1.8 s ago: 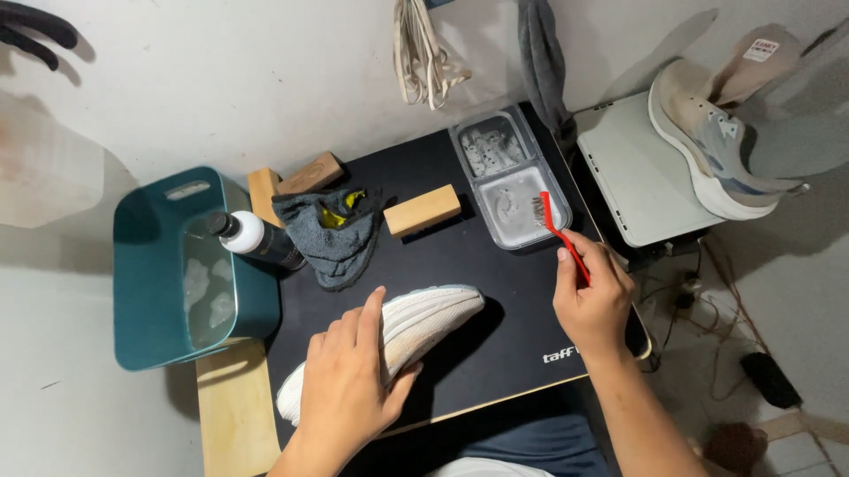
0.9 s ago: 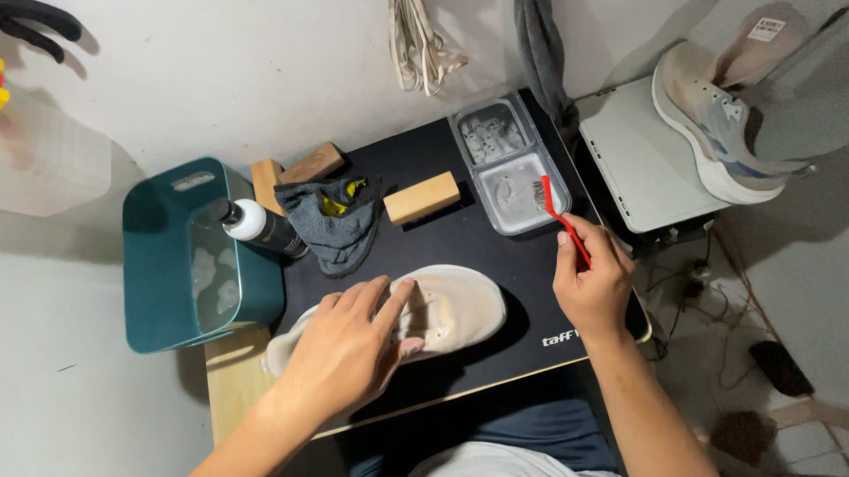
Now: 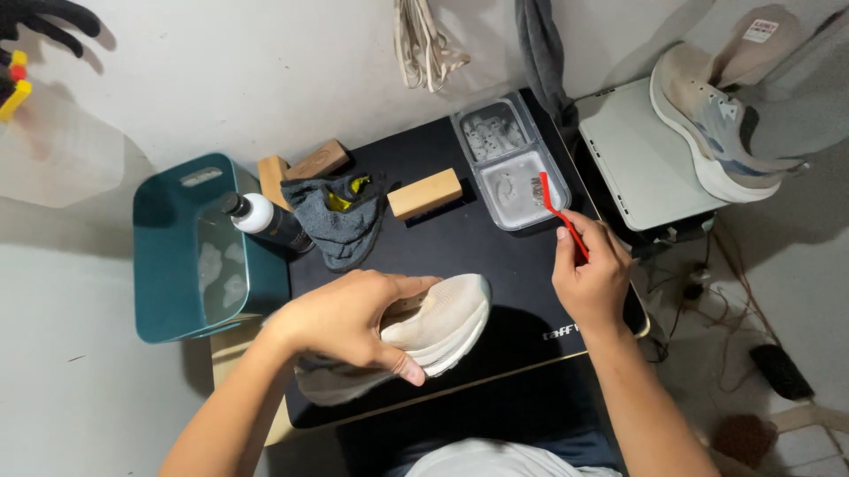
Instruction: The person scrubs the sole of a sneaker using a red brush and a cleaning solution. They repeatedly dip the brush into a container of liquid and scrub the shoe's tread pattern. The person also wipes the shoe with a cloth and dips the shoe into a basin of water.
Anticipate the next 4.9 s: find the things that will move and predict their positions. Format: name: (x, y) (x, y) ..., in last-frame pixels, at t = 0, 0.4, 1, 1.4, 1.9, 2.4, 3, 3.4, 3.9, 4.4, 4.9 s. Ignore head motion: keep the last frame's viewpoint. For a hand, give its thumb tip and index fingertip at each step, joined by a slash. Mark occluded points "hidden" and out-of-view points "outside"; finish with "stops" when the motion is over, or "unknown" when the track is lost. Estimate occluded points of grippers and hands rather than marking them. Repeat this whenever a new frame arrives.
white sneaker with blue and orange sole: (398, 339) (389, 350) (377, 346) (385, 351) (395, 351) (393, 341) (383, 319) (394, 338) (392, 355) (384, 346) (386, 346)
red scrub brush: (565, 221) (561, 218) (560, 215) (557, 214) (557, 218) (560, 220) (547, 220) stops
left hand: (426, 392)/(429, 287) (401, 374)/(419, 346) (385, 316)/(396, 336) (381, 372)/(413, 348) (428, 359)/(412, 321) (437, 356)/(422, 305) (419, 357)/(394, 266) (399, 399)/(385, 282) (403, 411)/(391, 296) (412, 390)/(405, 290) (427, 390)/(402, 289)

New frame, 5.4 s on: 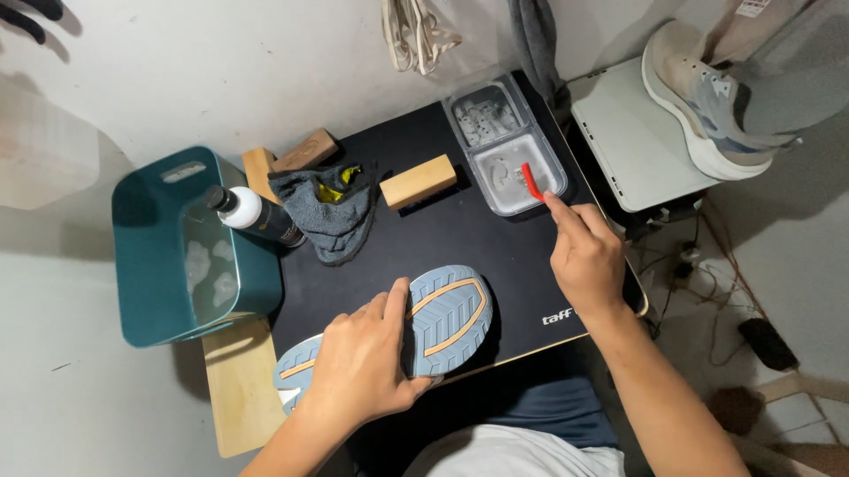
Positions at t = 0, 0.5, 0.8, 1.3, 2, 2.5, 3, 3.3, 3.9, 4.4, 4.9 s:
red scrub brush: (548, 200) (551, 200) (548, 201) (492, 308) (468, 308) (475, 315) (497, 323) (484, 304) (511, 321) (494, 316) (499, 349)
right hand: (569, 213)/(547, 194) (573, 215)/(552, 192) (574, 221)/(549, 193) (522, 316)/(484, 299) (511, 313)/(459, 295) (525, 327)/(468, 304) (538, 333)/(489, 314) (540, 322)/(475, 296) (555, 342)/(503, 310) (543, 343)/(489, 307) (541, 393)/(496, 338)

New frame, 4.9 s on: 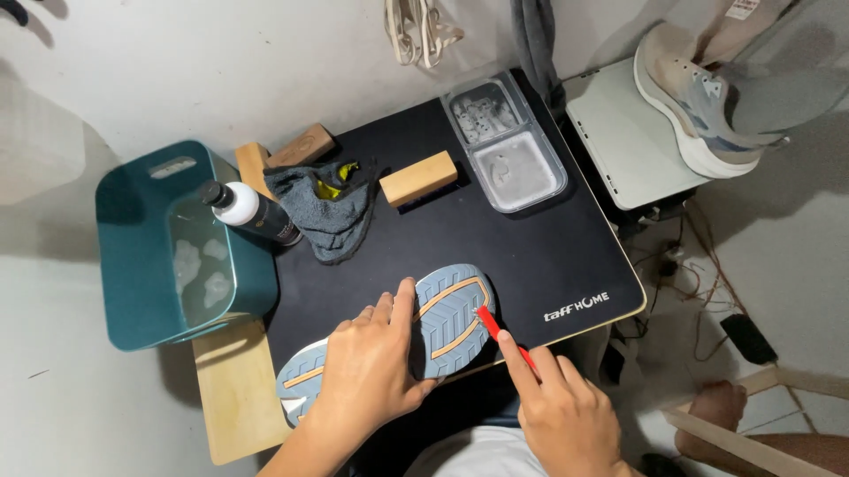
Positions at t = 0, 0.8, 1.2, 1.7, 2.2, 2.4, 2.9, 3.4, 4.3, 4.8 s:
white sneaker with blue and orange sole: (386, 341) (385, 338) (387, 335) (386, 333) (386, 333) (386, 334) (385, 331) (394, 331) (388, 335) (388, 321)
red scrub brush: (508, 342) (500, 340) (498, 343) (515, 328) (508, 297) (504, 321) (511, 341) (517, 293) (497, 289) (500, 292)
left hand: (430, 386)/(405, 282) (432, 374)/(399, 276) (434, 372)/(398, 272) (434, 369)/(395, 270) (434, 368)/(396, 271) (432, 370)/(395, 269) (434, 369)/(395, 268) (403, 375)/(349, 305) (393, 400)/(309, 350) (384, 379)/(316, 322)
right hand: (551, 385)/(505, 330) (537, 373)/(497, 330) (539, 384)/(494, 333) (553, 365)/(511, 320) (539, 328)/(502, 290) (541, 362)/(498, 314) (557, 370)/(507, 332) (543, 306)/(514, 285) (525, 300)/(492, 279) (524, 304)/(497, 281)

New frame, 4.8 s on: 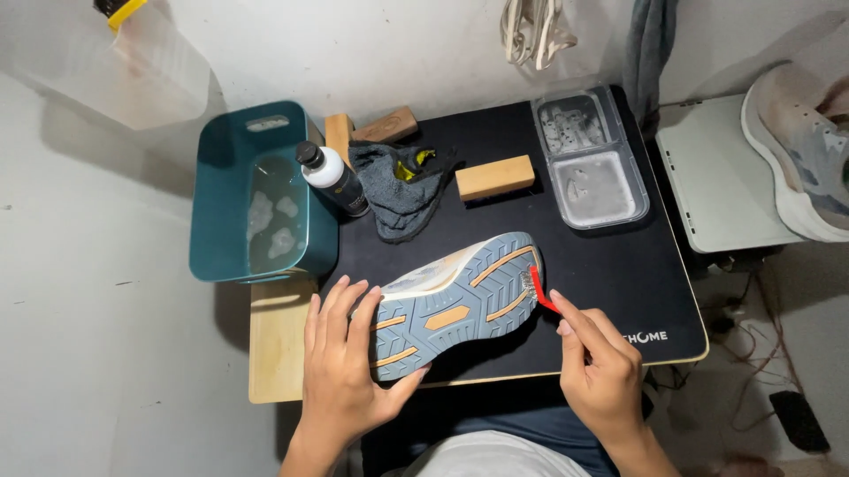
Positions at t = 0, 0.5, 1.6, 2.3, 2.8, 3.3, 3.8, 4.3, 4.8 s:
white sneaker with blue and orange sole: (440, 309) (446, 296) (458, 309) (455, 300) stops
red scrub brush: (554, 307) (569, 310) (603, 287) (635, 209) (643, 215) (642, 217) (636, 236) (628, 231) (631, 242)
left hand: (424, 363)/(376, 294) (456, 337)/(423, 286) (437, 362)/(383, 285) (448, 344)/(407, 279) (468, 341)/(427, 274) stops
right hand: (577, 325)/(555, 296) (582, 328)/(570, 300) (607, 309)/(600, 287) (657, 242)/(639, 206) (665, 246)/(648, 211) (664, 247)/(654, 216) (653, 269)/(649, 230) (650, 264)/(637, 231) (650, 272)/(644, 240)

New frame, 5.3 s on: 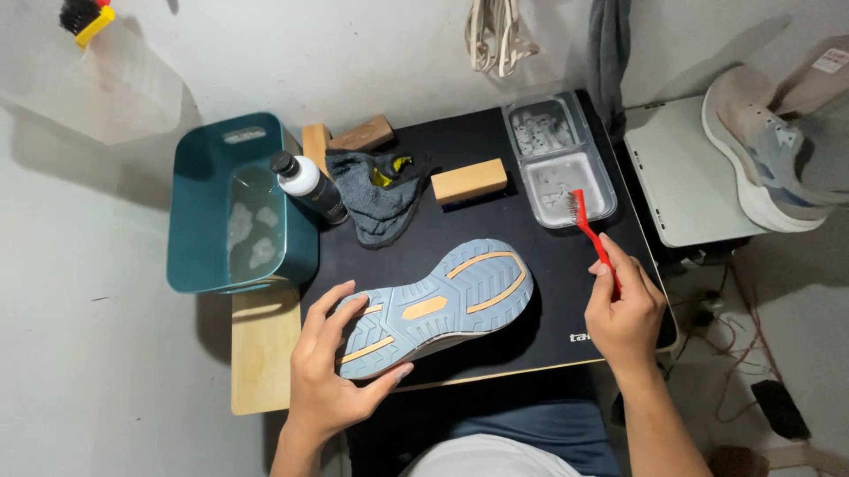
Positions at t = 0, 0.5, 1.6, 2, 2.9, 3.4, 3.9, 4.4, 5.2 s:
white sneaker with blue and orange sole: (427, 309) (436, 322) (413, 316) (417, 312) (424, 312) (428, 311) (427, 330) (422, 321) (412, 315)
red scrub brush: (593, 238) (590, 238) (586, 239) (589, 238) (598, 230) (603, 229) (608, 230) (611, 233) (602, 239)
left hand: (407, 365)/(363, 299) (420, 399)/(355, 313) (376, 377)/(340, 301) (393, 365)/(361, 301) (421, 358)/(382, 294) (412, 364)/(405, 287) (403, 366)/(397, 312) (430, 353)/(412, 319) (425, 356)/(392, 287)
right hand: (612, 268)/(604, 237) (607, 267)/(598, 237) (601, 267)/(596, 239) (604, 266)/(599, 238) (614, 254)/(608, 228) (624, 256)/(615, 229) (626, 256)/(619, 231) (625, 254)/(621, 233) (618, 258)/(613, 238)

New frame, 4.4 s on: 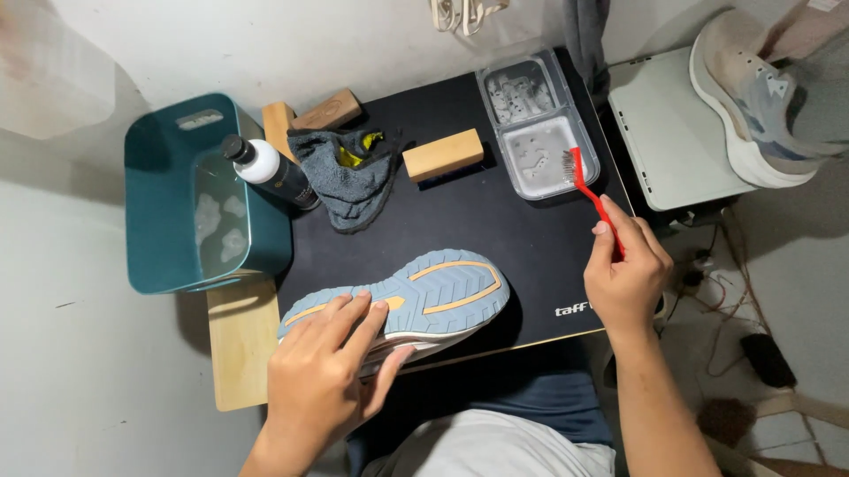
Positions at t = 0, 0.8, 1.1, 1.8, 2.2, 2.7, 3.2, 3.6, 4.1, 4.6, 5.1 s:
white sneaker with blue and orange sole: (395, 309) (387, 302) (381, 299) (381, 297) (383, 296) (382, 297) (381, 295) (381, 294) (377, 290) (389, 292) (388, 290)
red scrub brush: (594, 200) (584, 207) (481, 320) (487, 339) (472, 323) (474, 324) (495, 336) (489, 343) (484, 336) (485, 324) (475, 321)
left hand: (405, 341)/(384, 308) (404, 342)/(363, 273) (405, 336)/(361, 269) (408, 330)/(361, 273) (411, 331)/(363, 273) (410, 331)/(365, 276) (409, 329)/(364, 275) (409, 326)/(362, 272) (406, 318)/(357, 268) (417, 333)/(368, 284) (417, 330)/(367, 280)
right hand: (610, 222)/(604, 200) (602, 227)/(596, 206) (517, 337)/(478, 316) (542, 367)/(485, 334) (528, 347)/(469, 316) (539, 360)/(475, 320) (554, 369)/(493, 330) (531, 361)/(485, 340) (520, 346)/(482, 332) (501, 343)/(488, 318) (514, 349)/(468, 316)

